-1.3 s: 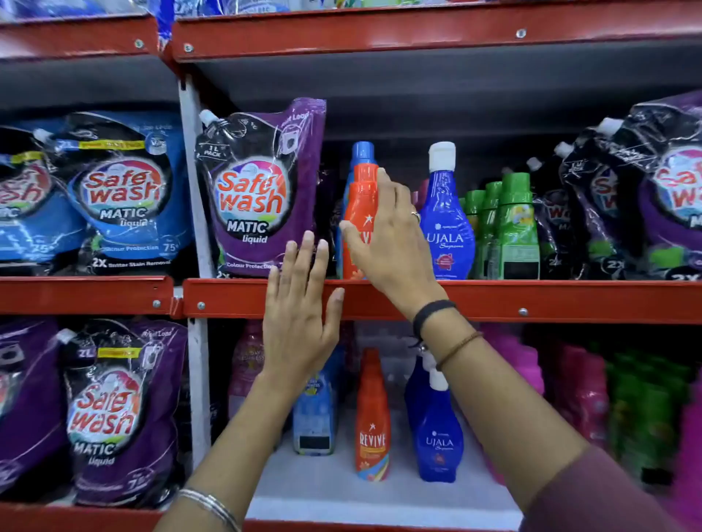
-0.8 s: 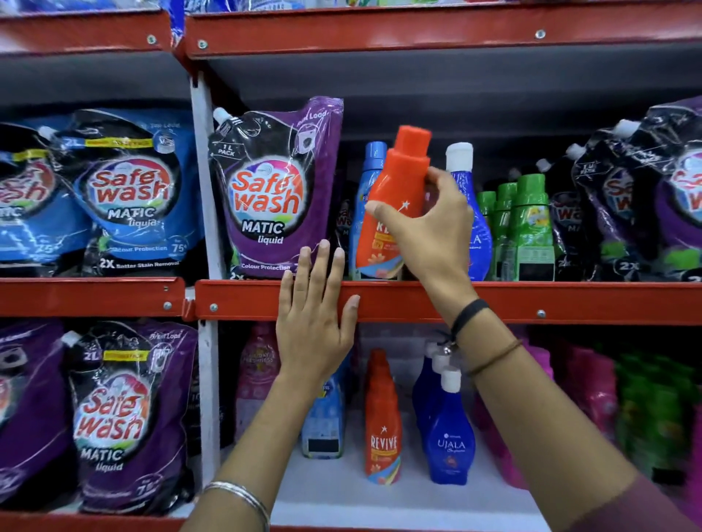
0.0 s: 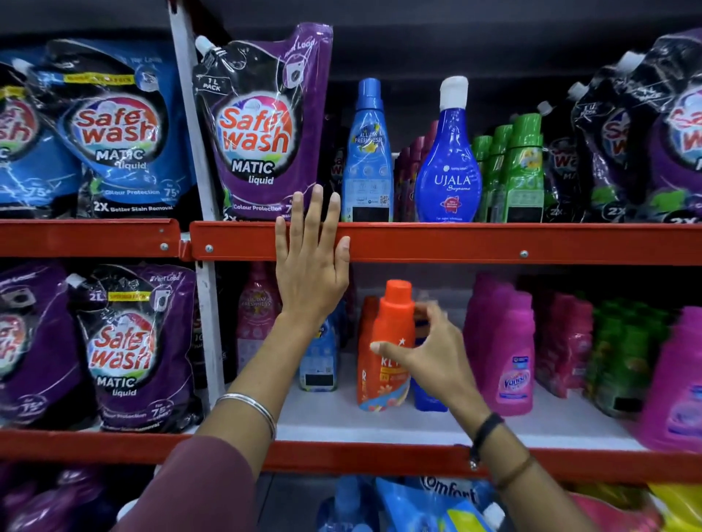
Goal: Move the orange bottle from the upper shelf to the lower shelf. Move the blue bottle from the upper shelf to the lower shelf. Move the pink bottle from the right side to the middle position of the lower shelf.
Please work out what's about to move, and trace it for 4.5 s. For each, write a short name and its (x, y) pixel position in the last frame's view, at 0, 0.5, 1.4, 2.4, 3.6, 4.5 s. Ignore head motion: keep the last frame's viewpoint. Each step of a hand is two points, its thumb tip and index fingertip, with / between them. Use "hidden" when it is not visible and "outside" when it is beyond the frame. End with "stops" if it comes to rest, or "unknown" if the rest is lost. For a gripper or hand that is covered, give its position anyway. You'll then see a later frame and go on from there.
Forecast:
orange Revive bottle: (389, 347) (375, 388) (383, 391) stops
blue Ujala bottle: (450, 159) (450, 159) (450, 159) (506, 207) (445, 387) (448, 387)
pink Vanish bottle: (677, 382) (677, 382) (677, 382) (677, 382) (677, 382) outside
left hand: (343, 234)/(330, 192) (340, 233)/(329, 194) (396, 226)/(381, 183) (405, 233)/(388, 191) (403, 231)/(386, 191) (458, 232)/(442, 189)
right hand: (371, 346)/(400, 310) (358, 390)/(387, 359) (482, 186)/(496, 174) (498, 227)/(517, 192) (442, 399)/(452, 374) (655, 361)/outside

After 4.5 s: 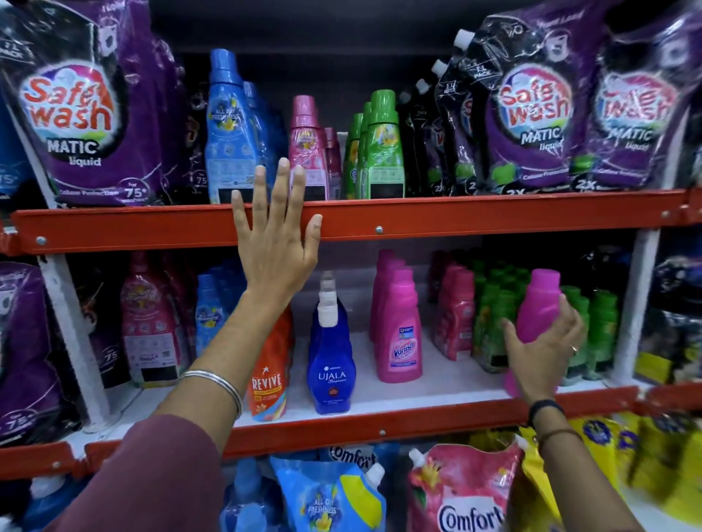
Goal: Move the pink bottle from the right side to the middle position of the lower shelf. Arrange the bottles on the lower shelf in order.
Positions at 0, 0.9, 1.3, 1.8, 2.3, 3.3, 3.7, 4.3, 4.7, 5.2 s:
pink Vanish bottle: (534, 327) (454, 322) (412, 341) stops
left hand: (315, 211)/(294, 167) (316, 211)/(292, 167) (314, 212)/(293, 168) (324, 236)/(309, 192) (399, 349)/(385, 317) (385, 355)/(387, 334) (293, 368)/(302, 344) (293, 364)/(320, 347) (291, 369)/(317, 348) (208, 377)/(233, 349)
right hand: (508, 320)/(560, 299) (425, 331)/(475, 317) (386, 349)/(433, 340) (392, 335)/(435, 337) (458, 346)/(438, 338) (451, 359)/(435, 348) (374, 366)/(364, 350) (376, 360)/(352, 356) (371, 358)/(356, 351) (278, 375)/(288, 358)

